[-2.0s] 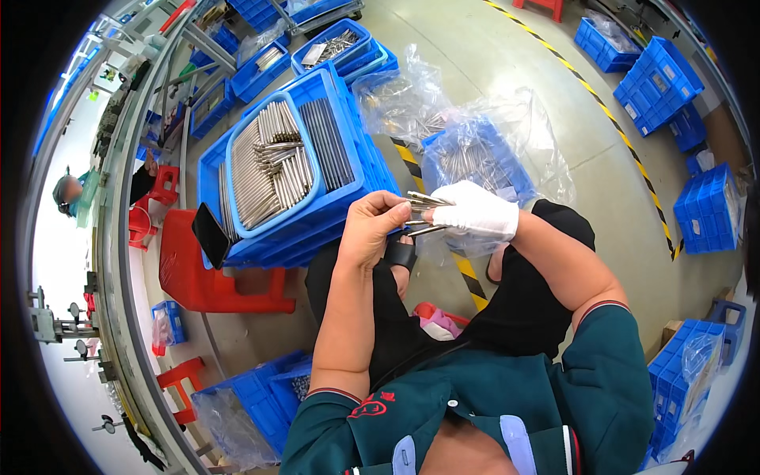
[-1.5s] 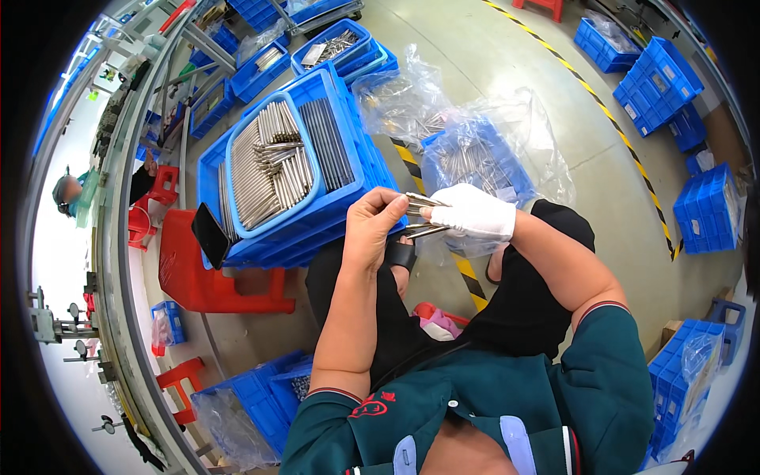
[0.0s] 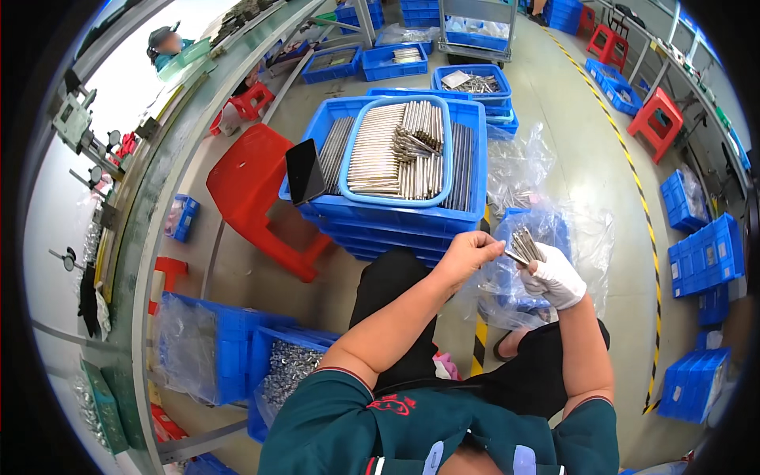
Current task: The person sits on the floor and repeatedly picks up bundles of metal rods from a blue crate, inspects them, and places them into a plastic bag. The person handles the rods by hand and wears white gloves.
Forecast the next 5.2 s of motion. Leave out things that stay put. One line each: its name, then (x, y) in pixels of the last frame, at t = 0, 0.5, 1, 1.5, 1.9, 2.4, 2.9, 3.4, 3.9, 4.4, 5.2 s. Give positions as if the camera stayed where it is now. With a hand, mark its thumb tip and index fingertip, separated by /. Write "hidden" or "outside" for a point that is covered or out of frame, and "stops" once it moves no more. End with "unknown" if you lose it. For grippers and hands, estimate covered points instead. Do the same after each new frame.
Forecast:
bundle of silver metal rods: (524, 248) (397, 173) (364, 186) (362, 183) (365, 180) (364, 181) (363, 181) (370, 180) stops
left hand: (503, 245)/(502, 251) (507, 254)/(502, 258) (501, 244)/(498, 243) (504, 247)/(499, 251) (503, 252)/(505, 243) (501, 256)/(506, 242) (500, 252)/(503, 244) (501, 248)/(497, 251) (500, 249)/(498, 251) (502, 250)/(503, 246) (503, 248)/(500, 229)
right hand: (530, 267)/(522, 264) (404, 186)/(414, 176) (388, 178)/(390, 179) (385, 179)/(396, 176) (384, 174)/(386, 169) (381, 171)/(384, 169) (379, 166)/(377, 166) (419, 169)/(414, 166) (412, 165)/(408, 164) (390, 184)/(386, 177) (372, 178)/(368, 177)

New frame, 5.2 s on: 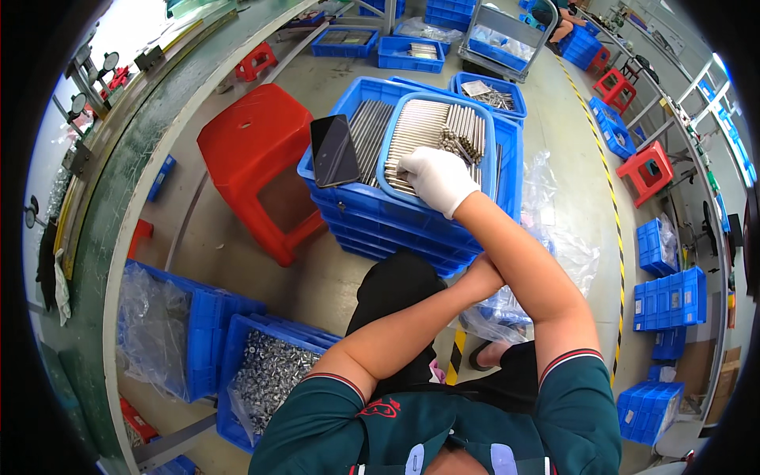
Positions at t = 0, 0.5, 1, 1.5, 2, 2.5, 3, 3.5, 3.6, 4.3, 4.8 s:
left hand: (520, 268)/(519, 250) (519, 267)/(520, 248) (519, 267)/(519, 249) (519, 273)/(514, 273) (524, 284)/(520, 282) (521, 286)/(519, 285) stops
right hand: (411, 175)/(405, 173) (413, 175)/(406, 175) (410, 178)/(403, 177) (468, 165)/(462, 158) (561, 258)/(562, 258) (529, 306)/(527, 305) (516, 296)/(517, 296) (508, 290)/(509, 293) (505, 291)/(506, 294) (510, 295)/(510, 297) (514, 302)/(512, 305)

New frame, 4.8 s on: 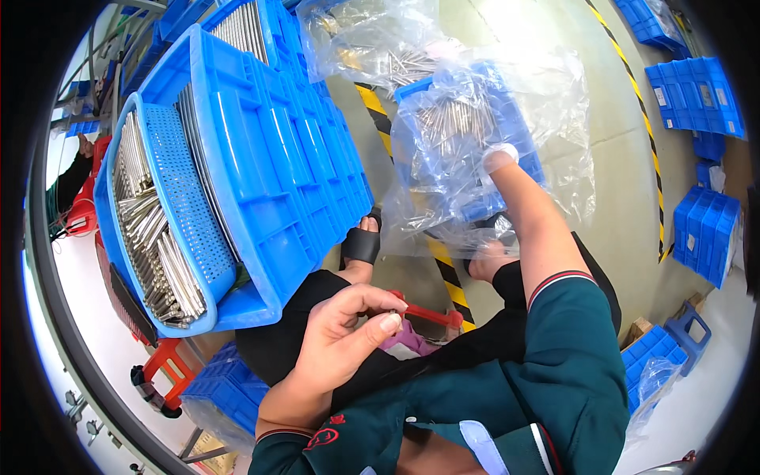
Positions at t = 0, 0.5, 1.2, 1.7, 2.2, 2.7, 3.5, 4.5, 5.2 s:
bundle of silver metal rods: hidden hidden hidden (488, 191) (393, 268) (384, 271) (392, 285) (388, 289) (398, 284)
left hand: (396, 320)/(398, 310) (392, 320)/(395, 308) (406, 318)/(412, 303) (378, 289)/(383, 274) (340, 281)/(350, 273) (337, 284)/(345, 282) (346, 294)/(350, 286) (345, 290)/(354, 285) (360, 283)/(363, 277)
right hand: (490, 160)/(490, 162) (484, 161)/(485, 161) (504, 159)/(506, 153) (493, 208)/(506, 205) (401, 287)/(420, 279) (393, 293)/(409, 271) (401, 302)/(421, 280) (394, 309)/(416, 285) (399, 304)/(422, 283)

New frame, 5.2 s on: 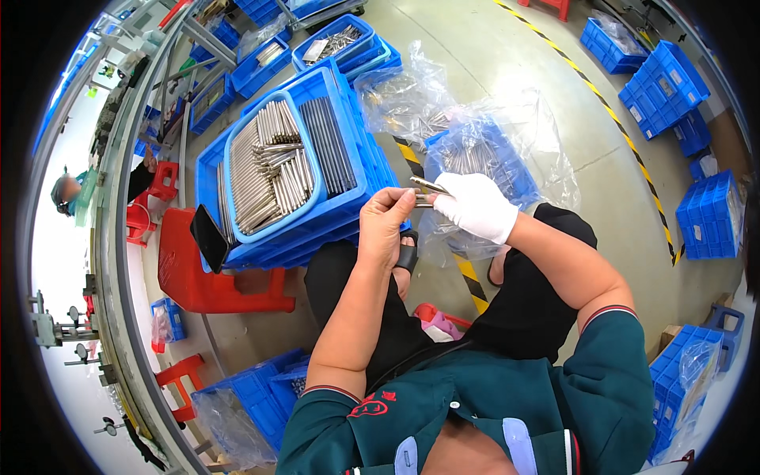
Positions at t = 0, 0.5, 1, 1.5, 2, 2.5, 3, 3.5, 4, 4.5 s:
bundle of silver metal rods: (432, 194) (436, 205) (436, 205) (436, 212) (434, 214) (434, 211) (432, 212) (445, 212) (439, 225) (431, 219)
left hand: (410, 193)/(412, 194) (409, 191)/(413, 196) (412, 199)/(415, 197) (412, 198)/(413, 198) (414, 201)/(414, 202) (409, 195)/(413, 194) (412, 199)/(417, 201) (408, 195)/(410, 195) (420, 206)/(422, 201) (401, 181)/(412, 186)
right hand: (433, 200)/(446, 198) (436, 206)/(451, 218) (437, 209)/(446, 221) (435, 216)/(453, 224) (434, 216)/(449, 222) (433, 211)/(448, 219) (431, 214)/(447, 222) (439, 215)/(459, 224) (437, 228)/(453, 231) (435, 229)/(447, 239)

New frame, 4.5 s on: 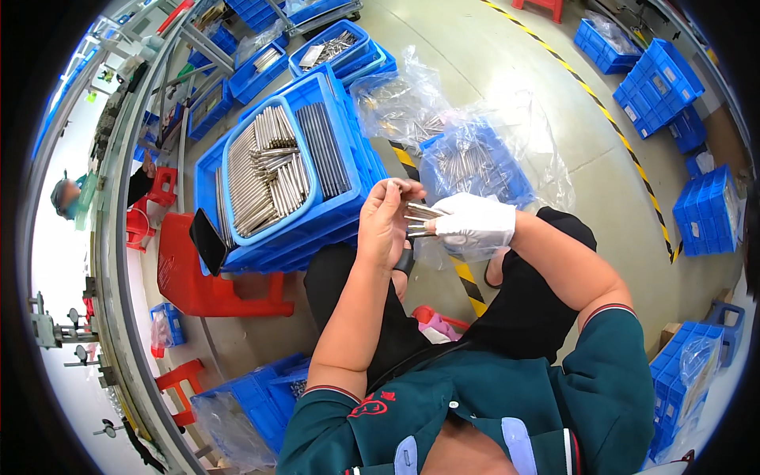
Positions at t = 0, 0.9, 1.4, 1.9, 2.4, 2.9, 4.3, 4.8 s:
bundle of silver metal rods: (424, 220) (435, 201) (428, 195) (426, 233) (423, 185) (422, 190) (423, 191) (428, 201)
left hand: (394, 183)/(406, 188) (422, 180)/(438, 165) (404, 176)/(406, 183) (417, 183)/(411, 188) (385, 182)/(395, 189) (385, 189)/(398, 195) (400, 199)/(405, 196) (396, 196)/(403, 200)
right hand: (429, 230)/(441, 239) (421, 158)/(422, 165) (426, 178)/(426, 180) (420, 226)/(417, 239) (428, 195)/(427, 208) (429, 200)/(437, 205) (429, 201)/(435, 198) (433, 209)/(446, 211)

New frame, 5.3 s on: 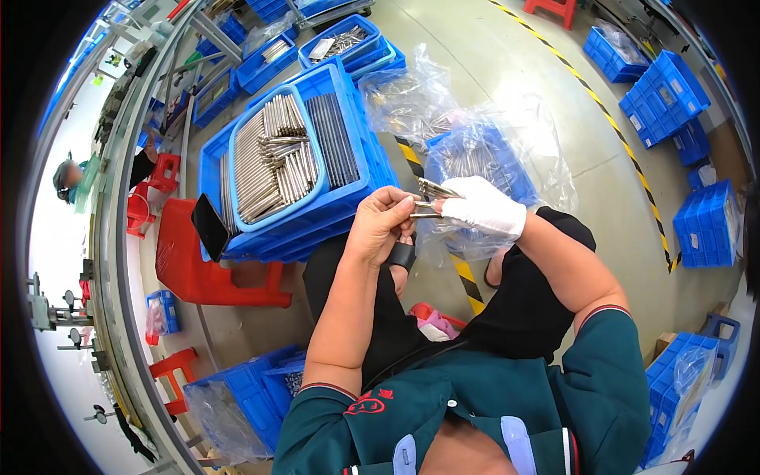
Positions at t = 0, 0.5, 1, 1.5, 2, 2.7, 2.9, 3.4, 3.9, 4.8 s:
bundle of silver metal rods: (433, 199) (435, 202) (431, 202) (432, 209) (430, 212) (428, 209) (430, 209) (432, 222) (435, 224) (426, 224)
left hand: (411, 197)/(412, 201) (409, 192)/(410, 194) (419, 204)/(415, 203) (415, 200)/(412, 199) (412, 199)/(414, 200) (410, 197)/(416, 196) (412, 198)/(415, 197) (412, 199)/(414, 196) (422, 202)/(422, 204) (397, 185)/(409, 195)
right hand: (437, 207)/(447, 211) (435, 202)/(449, 216) (430, 208)/(446, 211) (433, 214)/(444, 213) (428, 215)/(444, 220) (428, 211)/(440, 218) (427, 213)/(443, 220) (430, 225)/(450, 228) (434, 226)/(446, 230) (427, 243)/(429, 235)

